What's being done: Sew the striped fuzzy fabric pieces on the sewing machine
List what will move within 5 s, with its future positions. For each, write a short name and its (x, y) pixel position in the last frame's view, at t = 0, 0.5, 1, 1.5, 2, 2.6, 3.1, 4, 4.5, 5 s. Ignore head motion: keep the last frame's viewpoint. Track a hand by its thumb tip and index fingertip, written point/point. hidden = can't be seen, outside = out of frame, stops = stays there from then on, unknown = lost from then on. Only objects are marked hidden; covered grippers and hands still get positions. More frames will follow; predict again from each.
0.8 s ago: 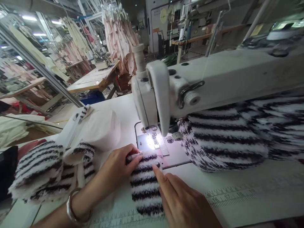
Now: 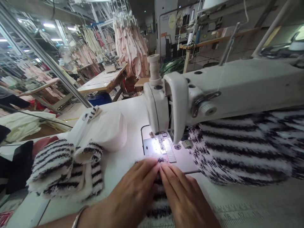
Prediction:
striped fuzzy fabric piece: (159, 189) (159, 168) (160, 170) (154, 169) (153, 166) (151, 152) (148, 144) (151, 151) (153, 154) (157, 155)
left hand: (154, 177)/(164, 165) (156, 165)/(165, 152) (153, 166)/(162, 157) (149, 177)/(151, 181) (154, 182)/(161, 180) (155, 165)/(161, 163) (152, 155)/(160, 152) (153, 157)/(158, 156) (151, 163)/(158, 161) (155, 166)/(163, 160)
right hand: (180, 192)/(161, 169) (176, 167)/(162, 154) (181, 170)/(162, 155) (175, 172)/(167, 178) (182, 202)/(161, 180) (177, 186)/(159, 167) (179, 164)/(160, 155) (176, 164)/(160, 154) (180, 164)/(162, 153) (176, 163)/(162, 154)

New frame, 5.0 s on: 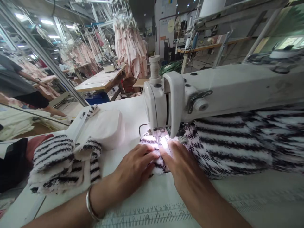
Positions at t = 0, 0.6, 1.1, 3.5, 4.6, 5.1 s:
striped fuzzy fabric piece: (154, 152) (149, 149) (149, 146) (139, 206) (98, 197) (108, 177)
left hand: (152, 162)/(160, 157) (157, 163)/(157, 165) (156, 167)/(164, 164) unknown
right hand: (171, 160)/(158, 151) (200, 190)/(174, 164) (177, 174)/(161, 158) (128, 177)/(136, 191) unknown

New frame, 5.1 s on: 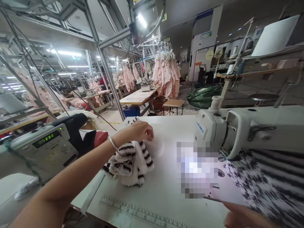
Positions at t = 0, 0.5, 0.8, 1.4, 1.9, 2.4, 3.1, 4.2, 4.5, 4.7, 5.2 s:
striped fuzzy fabric piece: (157, 178) (158, 169) (159, 165) stops
striped fuzzy fabric piece: hidden hidden outside outside (215, 208) (206, 207) (201, 212) (202, 189) (203, 189) (200, 186) (200, 188)
white lining fabric piece: (154, 138) (197, 174) (235, 227) (234, 195) hidden hidden hidden hidden hidden hidden hidden
left hand: (150, 139)/(152, 138) (186, 165)/(185, 169) (219, 221)/(219, 225) (275, 227)/outside (220, 204)/(222, 209) (202, 186)/(200, 180) (197, 183)/(192, 184) (195, 181)/(211, 174) (199, 180)/(210, 177) (197, 186)/(199, 189) (196, 193)/(196, 199)

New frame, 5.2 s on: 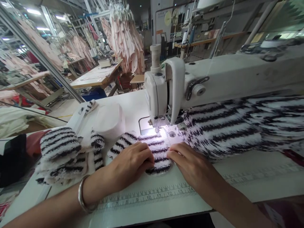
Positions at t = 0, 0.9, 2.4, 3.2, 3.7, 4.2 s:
striped fuzzy fabric piece: (156, 154) (154, 141) (152, 138) (152, 142) (154, 140) (154, 140)
left hand: (152, 161)/(152, 166) (155, 152)/(158, 153) (150, 144)/(153, 147) (148, 149)/(157, 145) (157, 152)/(159, 147) (156, 154)/(157, 157)
right hand: (180, 159)/(168, 161) (177, 169)/(159, 154) (175, 150)/(158, 142) (175, 154)/(156, 141) (185, 159)/(166, 144) (192, 169)/(173, 153)

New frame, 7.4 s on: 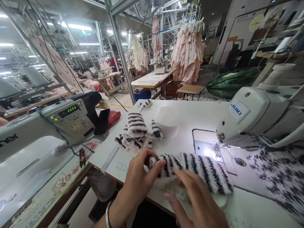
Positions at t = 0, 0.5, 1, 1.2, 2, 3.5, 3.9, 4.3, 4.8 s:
striped fuzzy fabric piece: (166, 167) (178, 168) (182, 167) (182, 167) (184, 166) (175, 166) (172, 163) (173, 165) (178, 144)
left hand: (159, 159)/(157, 160) (176, 185)/(161, 147) (161, 165)/(167, 163) (165, 163)/(167, 163) (178, 166)/(182, 177) (161, 151)/(165, 155) (161, 147)/(164, 140) (166, 154)/(165, 161) (131, 129)/(127, 122)
right hand: (163, 187)/(168, 167) (182, 163)/(179, 158) (193, 167)/(191, 164) (196, 165)/(193, 160) (196, 166)/(197, 160) (185, 151)/(187, 155) (179, 162)/(176, 158) (182, 157)/(184, 165) (185, 140)/(187, 138)

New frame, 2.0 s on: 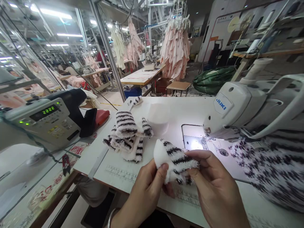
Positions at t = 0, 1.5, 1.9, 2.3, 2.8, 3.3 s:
striped fuzzy fabric piece: (175, 162) (166, 163) (164, 160) (164, 162) (168, 141) (136, 139)
left hand: (169, 164)/(173, 174) (151, 151)/(155, 154) (151, 147)/(154, 139) (156, 154)/(155, 160) (119, 129)/(114, 121) (121, 134)/(121, 126)
right hand: (185, 162)/(187, 155) (175, 148)/(176, 152) (169, 161)/(166, 157) (172, 155)/(174, 163) (174, 137)/(176, 134) (134, 128)/(125, 124)

